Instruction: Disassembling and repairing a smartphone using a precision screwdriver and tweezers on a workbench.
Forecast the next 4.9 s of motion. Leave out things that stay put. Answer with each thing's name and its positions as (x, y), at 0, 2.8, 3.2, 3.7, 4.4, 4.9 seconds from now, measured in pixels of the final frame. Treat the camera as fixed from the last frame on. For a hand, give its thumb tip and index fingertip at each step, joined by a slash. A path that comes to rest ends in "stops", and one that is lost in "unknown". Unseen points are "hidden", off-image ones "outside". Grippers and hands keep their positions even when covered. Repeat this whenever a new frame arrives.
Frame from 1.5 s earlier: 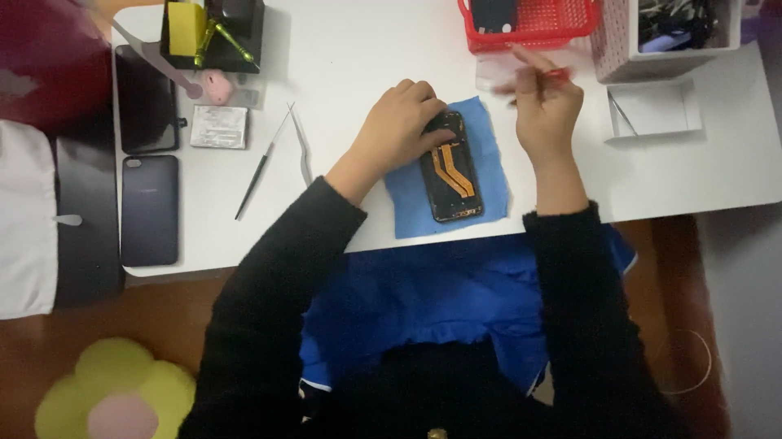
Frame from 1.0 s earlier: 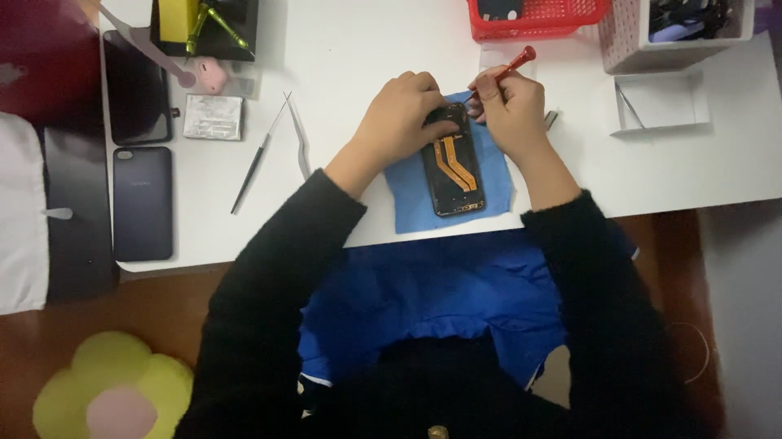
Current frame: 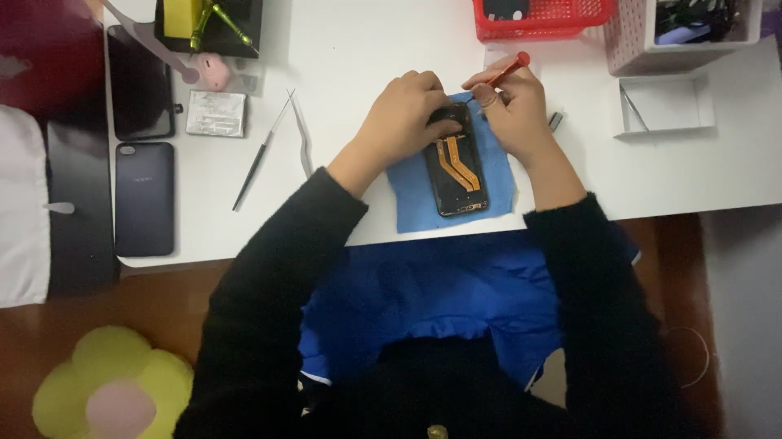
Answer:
red precision screwdriver: (499, 77) (488, 73) (476, 74) (470, 77) (481, 70) (469, 77)
right hand: (473, 79)/(466, 88) (476, 77)/(491, 43) (473, 69)/(471, 47) (468, 61)/(463, 49) (475, 61)/(466, 51) (469, 70)/(460, 58)

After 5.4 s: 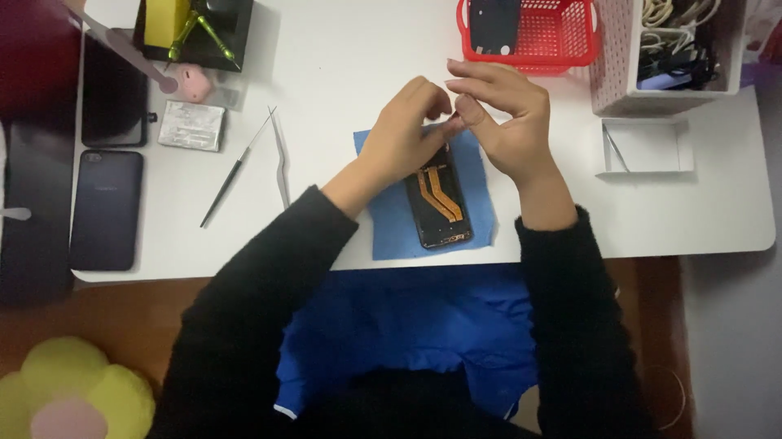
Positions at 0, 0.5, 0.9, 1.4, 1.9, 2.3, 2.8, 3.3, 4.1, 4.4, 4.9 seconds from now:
red precision screwdriver: (456, 105) (460, 106) (460, 104) (463, 105) (464, 103) (466, 102) (479, 96) (471, 101) stops
left hand: (462, 122)/(448, 110) (448, 127)/(463, 107) (449, 124)/(463, 100) (453, 122)/(457, 114) (455, 126)/(457, 121) (457, 124)/(464, 110) (449, 110)/(461, 94) (431, 123)/(444, 120) stops
right hand: (457, 96)/(448, 83) (458, 95)/(448, 79) (459, 94)/(451, 70) (462, 90)/(457, 63) (464, 89)/(458, 65) (471, 87)/(465, 62) (486, 77)/(483, 53) (476, 83)/(475, 58) (470, 85)/(466, 63) stops

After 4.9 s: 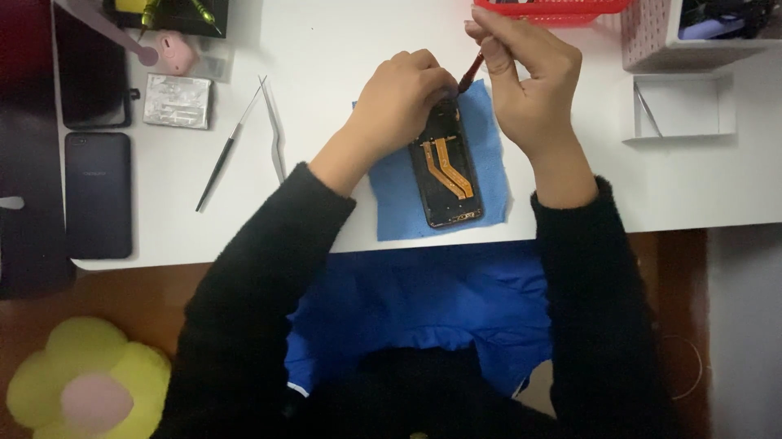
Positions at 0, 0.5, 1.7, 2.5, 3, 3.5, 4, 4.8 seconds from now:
red precision screwdriver: (478, 61) (482, 59) (492, 57) (492, 55) (505, 46) (530, 29) (522, 46) (476, 62)
left hand: (442, 86)/(451, 90) (455, 98)/(447, 100) (441, 86)/(439, 94) (437, 74)/(438, 84) (444, 81)/(449, 80) (449, 86)/(449, 82) (444, 87)/(447, 83) (437, 76)/(439, 77)
right hand: (482, 41)/(475, 13) (490, 34)/(482, 7) (503, 29)/(492, 3) (505, 21)/(494, 3) (525, 7)/(514, 15) outside outside (504, 18)/(499, 7)

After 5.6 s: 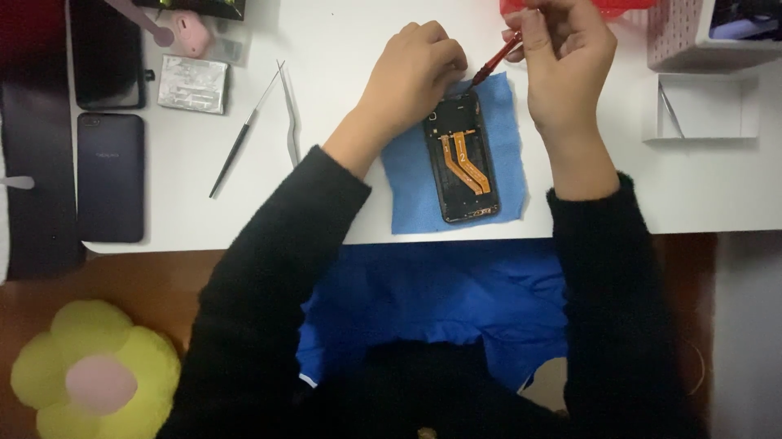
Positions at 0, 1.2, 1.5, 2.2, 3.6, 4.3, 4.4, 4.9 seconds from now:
red precision screwdriver: (499, 56) (479, 60) (480, 61) (478, 61) (483, 59) (481, 62) (480, 64) (503, 48)
right hand: (525, 7)/(520, 1) (474, 55)/(473, 28) (480, 49)/(477, 26) (464, 54)/(474, 21) (481, 47)/(489, 12) (479, 49)/(482, 21) (480, 46)/(485, 20) (513, 32)/outside

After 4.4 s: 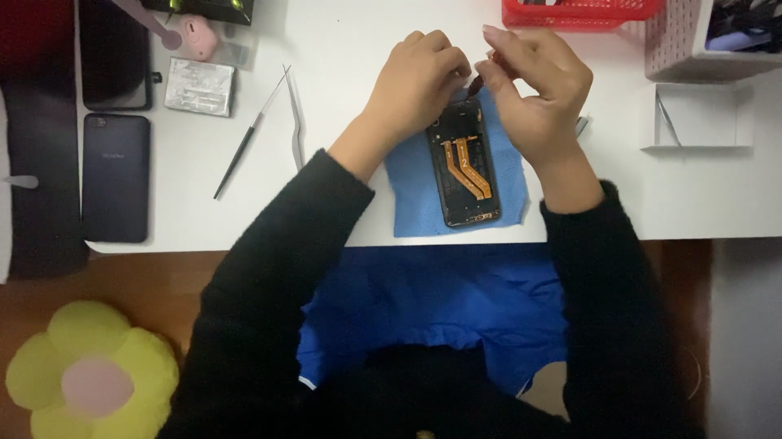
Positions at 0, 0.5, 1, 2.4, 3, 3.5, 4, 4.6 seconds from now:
red precision screwdriver: (484, 72) (506, 57) (491, 67) (482, 73) (478, 70) (481, 67) (486, 64) (496, 60)
right hand: (484, 55)/(489, 30) (516, 42)/(525, 5) (496, 53)/(501, 15) (488, 61)/(480, 49) (469, 70)/(474, 36) (470, 70)/(479, 31) (478, 67)/(492, 24) (483, 66)/(503, 20)

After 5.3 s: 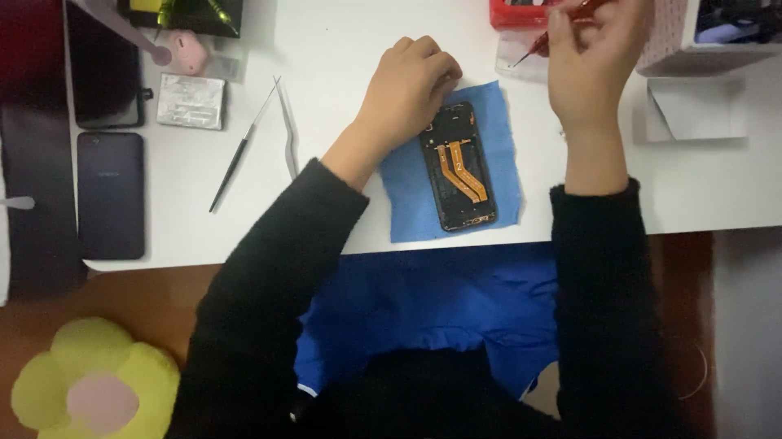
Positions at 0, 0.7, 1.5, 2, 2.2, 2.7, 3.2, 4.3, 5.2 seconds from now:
red precision screwdriver: (553, 30) (552, 35) (472, 68) (452, 77) (451, 77) (445, 81) (414, 83) (435, 85) (435, 82)
left hand: (449, 77)/(452, 77) (448, 80)/(452, 77) (417, 104)/(412, 99) (420, 103)/(412, 96) (420, 102)/(412, 95) (422, 102)/(414, 95) (410, 91)/(421, 89) (427, 113)/(439, 87) (433, 107)/(433, 94)
right hand: (559, 9)/outside (561, 12)/outside (455, 68)/(482, 27) (436, 75)/(459, 38) (438, 77)/(457, 38) (436, 79)/(454, 38) (406, 86)/(404, 63) (433, 78)/(425, 47) (431, 77)/(421, 54)

